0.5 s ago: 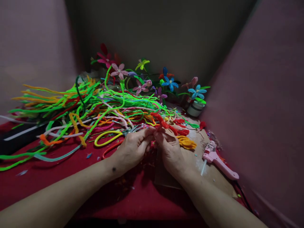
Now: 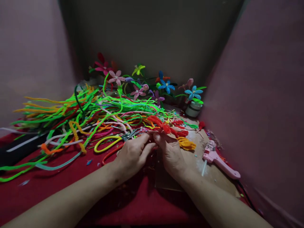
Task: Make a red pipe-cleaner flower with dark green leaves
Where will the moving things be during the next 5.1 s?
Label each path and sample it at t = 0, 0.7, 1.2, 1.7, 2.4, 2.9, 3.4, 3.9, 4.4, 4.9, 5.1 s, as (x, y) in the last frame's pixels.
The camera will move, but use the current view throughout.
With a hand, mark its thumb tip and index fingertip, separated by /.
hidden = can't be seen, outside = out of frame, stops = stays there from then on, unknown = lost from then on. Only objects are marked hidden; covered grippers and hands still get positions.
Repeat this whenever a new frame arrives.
left hand: (154, 143)/(155, 143) (153, 138)/(152, 145) (152, 140)/(152, 147) (155, 139)/(152, 150) (154, 139)/(150, 147) (151, 140)/(153, 143) (151, 138)/(152, 143) (149, 141)/(151, 137) (148, 141)/(153, 139) (152, 139)/(152, 142) (153, 140)/(154, 141)

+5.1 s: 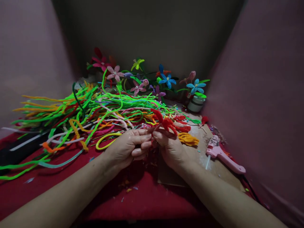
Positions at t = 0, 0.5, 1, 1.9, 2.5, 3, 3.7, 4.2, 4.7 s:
left hand: (154, 136)/(156, 137) (151, 135)/(155, 137) (154, 134)/(157, 136) (152, 137)/(149, 143) (149, 137)/(153, 135) (154, 135)/(152, 140) (149, 141)/(154, 140) (153, 135)/(151, 141) (154, 136)/(153, 146)

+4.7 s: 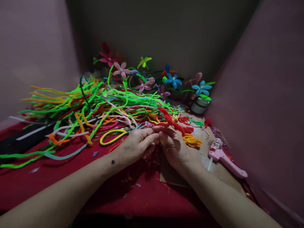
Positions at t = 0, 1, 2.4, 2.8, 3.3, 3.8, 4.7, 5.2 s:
left hand: (160, 135)/(158, 145) (158, 132)/(156, 138) (159, 134)/(156, 140) (158, 136)/(158, 135) (159, 135)/(159, 140) (155, 129)/(150, 136) (152, 130)/(147, 135) (144, 117)/(142, 121)

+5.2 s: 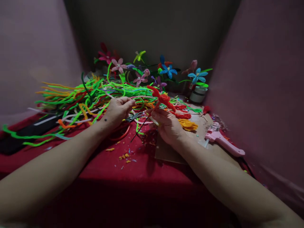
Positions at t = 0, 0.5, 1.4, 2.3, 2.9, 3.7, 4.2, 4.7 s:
left hand: (136, 102)/(135, 107) (135, 103)/(134, 107) (137, 111)/(135, 117) (150, 115)/(153, 109) (150, 111)/(152, 115) (147, 116)/(149, 119) (148, 115)/(148, 121) (151, 115)/(149, 121)

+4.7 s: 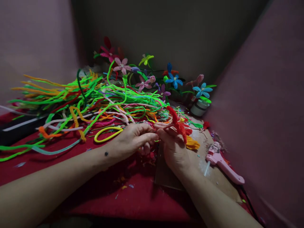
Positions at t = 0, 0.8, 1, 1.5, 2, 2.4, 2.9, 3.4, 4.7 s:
red pipe-cleaner flower: (177, 124) (179, 121) (182, 122) (182, 124) (181, 119) (181, 124) (175, 127) (172, 127) (174, 126)
left hand: (158, 135)/(155, 141) (159, 137)/(157, 150) (158, 139)/(156, 146) (159, 138)/(154, 145) (162, 147)/(162, 161) (154, 130)/(153, 137) (152, 135)/(149, 142) (156, 135)/(149, 148) (90, 98)/(81, 103)
right hand: (159, 130)/(156, 126) (160, 129)/(153, 125) (162, 131)/(153, 126) (160, 128)/(155, 124) (162, 136)/(158, 129) (170, 132)/(166, 138) (176, 134)/(171, 139) (159, 156)/(159, 171) (157, 140)/(165, 152)

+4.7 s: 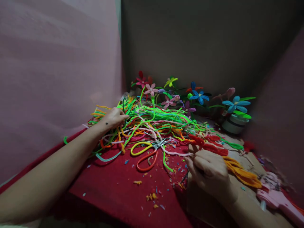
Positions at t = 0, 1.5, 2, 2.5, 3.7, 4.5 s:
red pipe-cleaner flower: (206, 146) (205, 143) (205, 144) (198, 140) (201, 146) (201, 146)
dark green pipe cleaner: (124, 110) (120, 103) (123, 102) (123, 100) (139, 97) hidden
bright green pipe-cleaner tangle: (130, 111) (127, 102) (129, 102) (129, 99) (149, 105) (160, 126)
left hand: (130, 116)/(124, 121) (124, 104)/(124, 104) (128, 105)/(128, 105) (129, 99)/(127, 98) (143, 95)/(140, 95) unknown
right hand: (188, 159)/(198, 174) (188, 159)/(199, 173) (188, 158)/(199, 172) (194, 147)/(209, 162) (148, 104)/(151, 108) (163, 117)/(168, 120)

